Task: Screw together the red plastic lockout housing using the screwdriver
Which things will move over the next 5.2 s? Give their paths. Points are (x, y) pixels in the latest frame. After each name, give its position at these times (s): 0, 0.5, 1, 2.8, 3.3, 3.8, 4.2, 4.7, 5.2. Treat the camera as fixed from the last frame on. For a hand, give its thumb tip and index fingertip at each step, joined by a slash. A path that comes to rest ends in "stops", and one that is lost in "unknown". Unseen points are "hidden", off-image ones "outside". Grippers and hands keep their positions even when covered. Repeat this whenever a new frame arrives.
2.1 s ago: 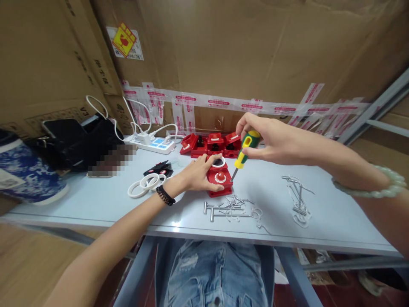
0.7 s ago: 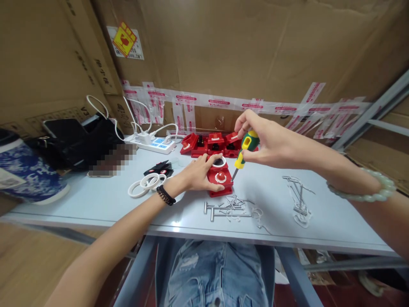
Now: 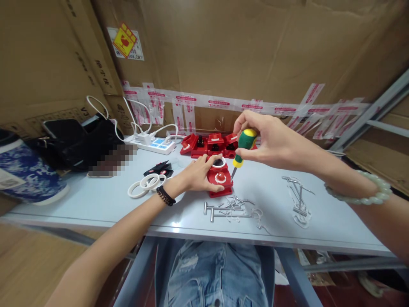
green and yellow screwdriver: (242, 150) (241, 162) (248, 151) (233, 157) (223, 165) (220, 164) (224, 160) stops
right hand: (240, 151)/(238, 137) (236, 164)/(239, 161) (239, 151)/(245, 149) (226, 152)/(234, 153) (207, 145)/(226, 143) (221, 158)/(213, 154) (213, 151)/(225, 151) (218, 151)/(228, 150) (218, 151)/(230, 151)

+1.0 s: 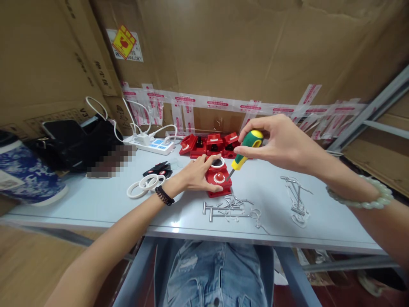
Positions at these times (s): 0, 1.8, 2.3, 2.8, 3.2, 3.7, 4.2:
green and yellow screwdriver: (245, 151) (231, 157) (221, 165) (217, 164) (222, 160) stops
right hand: (236, 151)/(242, 149) (223, 152)/(232, 153) (205, 145)/(224, 144) (218, 158)/(211, 154) (211, 151)/(223, 151) (216, 151)/(226, 150) (216, 152)/(228, 151)

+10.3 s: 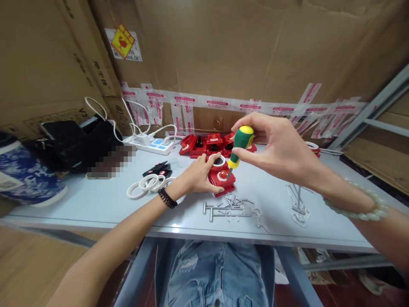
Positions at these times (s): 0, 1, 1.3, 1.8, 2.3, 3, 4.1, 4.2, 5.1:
green and yellow screwdriver: (238, 149) (262, 173) (261, 171) (262, 168) (265, 170) (251, 168) stops
red plastic housing cover: (222, 173) (219, 154) (225, 155) (229, 155) (236, 154) (233, 141) stops
red plastic housing base: (224, 188) (231, 181) stops
white plastic ring: (218, 160) (213, 143) (219, 145) (221, 149) (224, 151) (224, 145) (221, 148) stops
left hand: (222, 189)/(221, 156) (225, 176)/(218, 135) (229, 182)/(220, 134) (226, 158)/(225, 138) (231, 159)/(223, 140) (221, 137)/(217, 134) (216, 140)/(215, 143) (230, 153)/(215, 140) (232, 158)/(216, 140)
right hand: (239, 149)/(234, 136) (234, 151)/(234, 159) (235, 159)/(237, 160) (239, 163)/(239, 166) (244, 163)/(242, 167) (247, 162)/(240, 153) stops

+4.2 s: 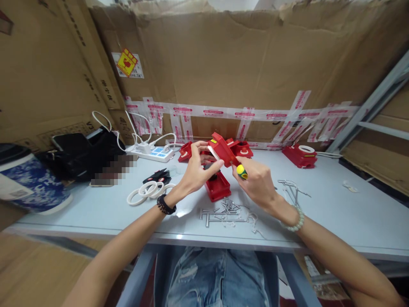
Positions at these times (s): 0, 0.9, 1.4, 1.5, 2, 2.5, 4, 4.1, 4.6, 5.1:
green and yellow screwdriver: (243, 173) (243, 174) (247, 171) (247, 171) (250, 169) (251, 168) (253, 163) (253, 164) (252, 164) (267, 171)
red plastic housing cover: (224, 149) (223, 149) (225, 147) (225, 146) (227, 146) (228, 148) (232, 147) (232, 148) (230, 148) (235, 157)
white plastic ring: (213, 153) (213, 154) (215, 154) (215, 154) (159, 174) hidden hidden hidden hidden hidden
black round cap: (212, 169) (212, 169) (212, 169) (212, 169) (212, 169) (212, 169) (166, 169) (163, 168) hidden hidden
left hand: (221, 159)/(208, 147) (223, 164)/(208, 148) (212, 145)/(217, 155) (212, 144)/(219, 156) (164, 176)/(160, 168) (173, 184)/(173, 170) (175, 174)/(169, 167) (170, 174)/(164, 167) (184, 174)/(183, 165) (204, 179)/(205, 170)
right hand: (235, 167)/(233, 159) (236, 167)/(233, 159) (237, 164)/(235, 158) (238, 163)/(236, 158) (238, 163)/(237, 158) (238, 164)/(238, 160) (241, 161)/(240, 159) (241, 161)/(240, 160) (240, 162)/(238, 160) (245, 162)/(244, 163)

